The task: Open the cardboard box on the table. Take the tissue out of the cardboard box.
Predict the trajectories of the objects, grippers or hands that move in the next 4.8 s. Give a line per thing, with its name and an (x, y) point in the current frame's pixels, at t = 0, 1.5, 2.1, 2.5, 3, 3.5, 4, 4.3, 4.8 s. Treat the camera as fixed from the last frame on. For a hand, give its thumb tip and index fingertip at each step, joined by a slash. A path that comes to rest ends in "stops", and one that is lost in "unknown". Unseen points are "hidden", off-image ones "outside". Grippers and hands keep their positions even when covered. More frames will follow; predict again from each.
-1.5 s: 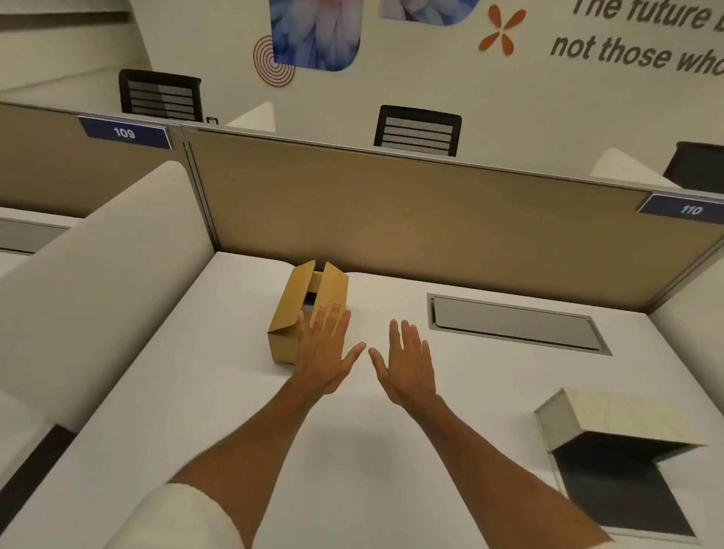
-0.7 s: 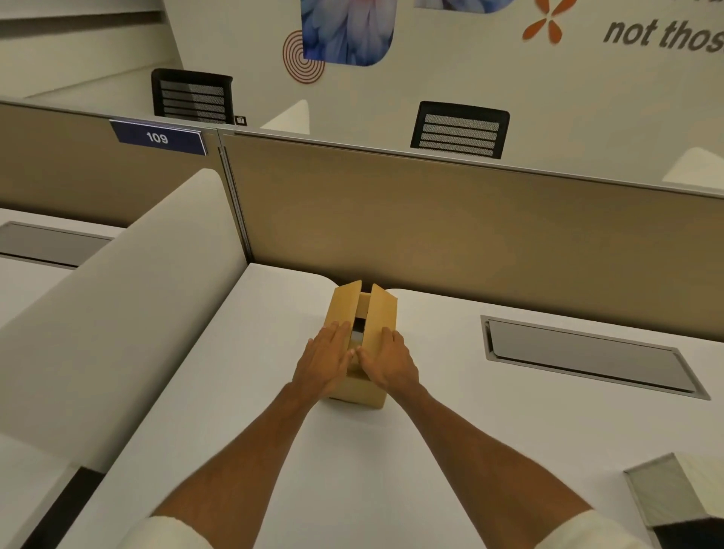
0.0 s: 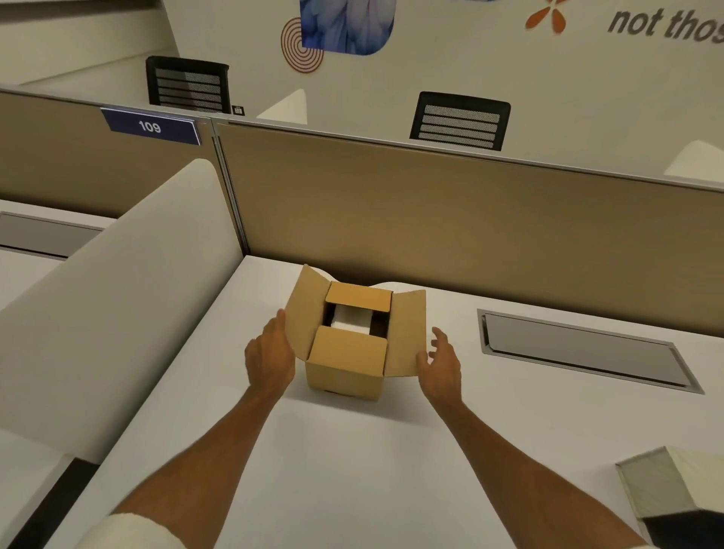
left hand: (293, 340)/(278, 315) (347, 328)/(335, 285) (353, 384)/(320, 319) (356, 385)/(318, 314) (355, 386)/(315, 315) (354, 389)/(316, 317) (354, 387)/(316, 318) (353, 388)/(316, 318) (355, 386)/(310, 318)
right hand: (419, 350)/(430, 331) (382, 284)/(386, 281) (370, 307)/(373, 288) (354, 314)/(369, 300) (344, 334)/(357, 338) (338, 339)/(352, 343) (332, 335)/(345, 339) (331, 332)/(342, 336) (340, 315)/(349, 314)

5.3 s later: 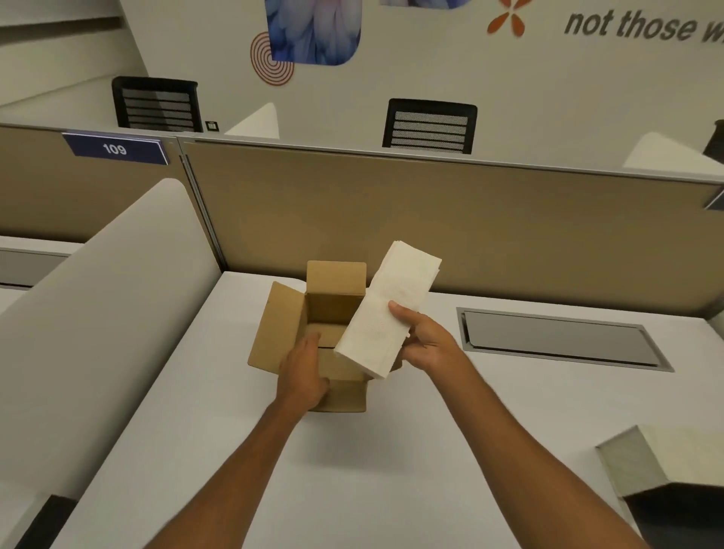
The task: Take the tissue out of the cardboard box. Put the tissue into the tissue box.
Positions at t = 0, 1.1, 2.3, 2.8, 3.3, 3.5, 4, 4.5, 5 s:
stack of white tissues: (388, 309) (707, 463) outside outside outside outside outside outside outside
left hand: (333, 373)/(316, 331) (602, 473)/(575, 456) outside/(667, 519) outside/(641, 512) (703, 538)/(648, 526) (694, 537)/(643, 522) (691, 535)/(644, 525) (698, 532)/(644, 522) (700, 538)/(650, 528)
right hand: (385, 309)/(389, 304) (690, 447)/(663, 432) outside outside outside outside outside outside outside

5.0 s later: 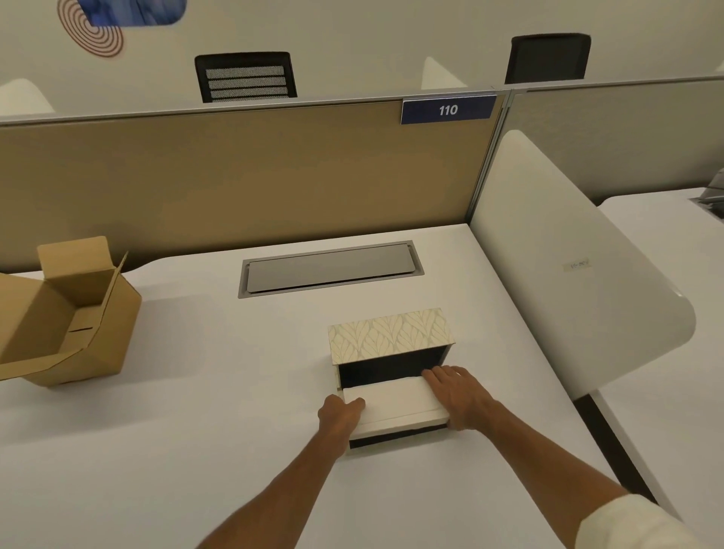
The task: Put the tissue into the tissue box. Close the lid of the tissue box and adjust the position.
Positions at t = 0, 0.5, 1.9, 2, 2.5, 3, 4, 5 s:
cream patterned tissue box: (393, 369) (393, 369) (401, 391) (401, 392) (402, 393) (404, 399) stops
left hand: (363, 402)/(343, 405) (338, 367)/(326, 363) (357, 381)/(357, 397) (357, 384)/(359, 396) (356, 387)/(356, 398) (357, 403)/(356, 407) (354, 412)/(355, 421) (352, 410)/(357, 420)
right hand: (443, 422)/(422, 367) (442, 349)/(457, 334) (447, 363)/(447, 379) (447, 367)/(445, 380) (447, 376)/(452, 392) (455, 390)/(455, 396) (444, 386)/(451, 408) (449, 386)/(459, 411)

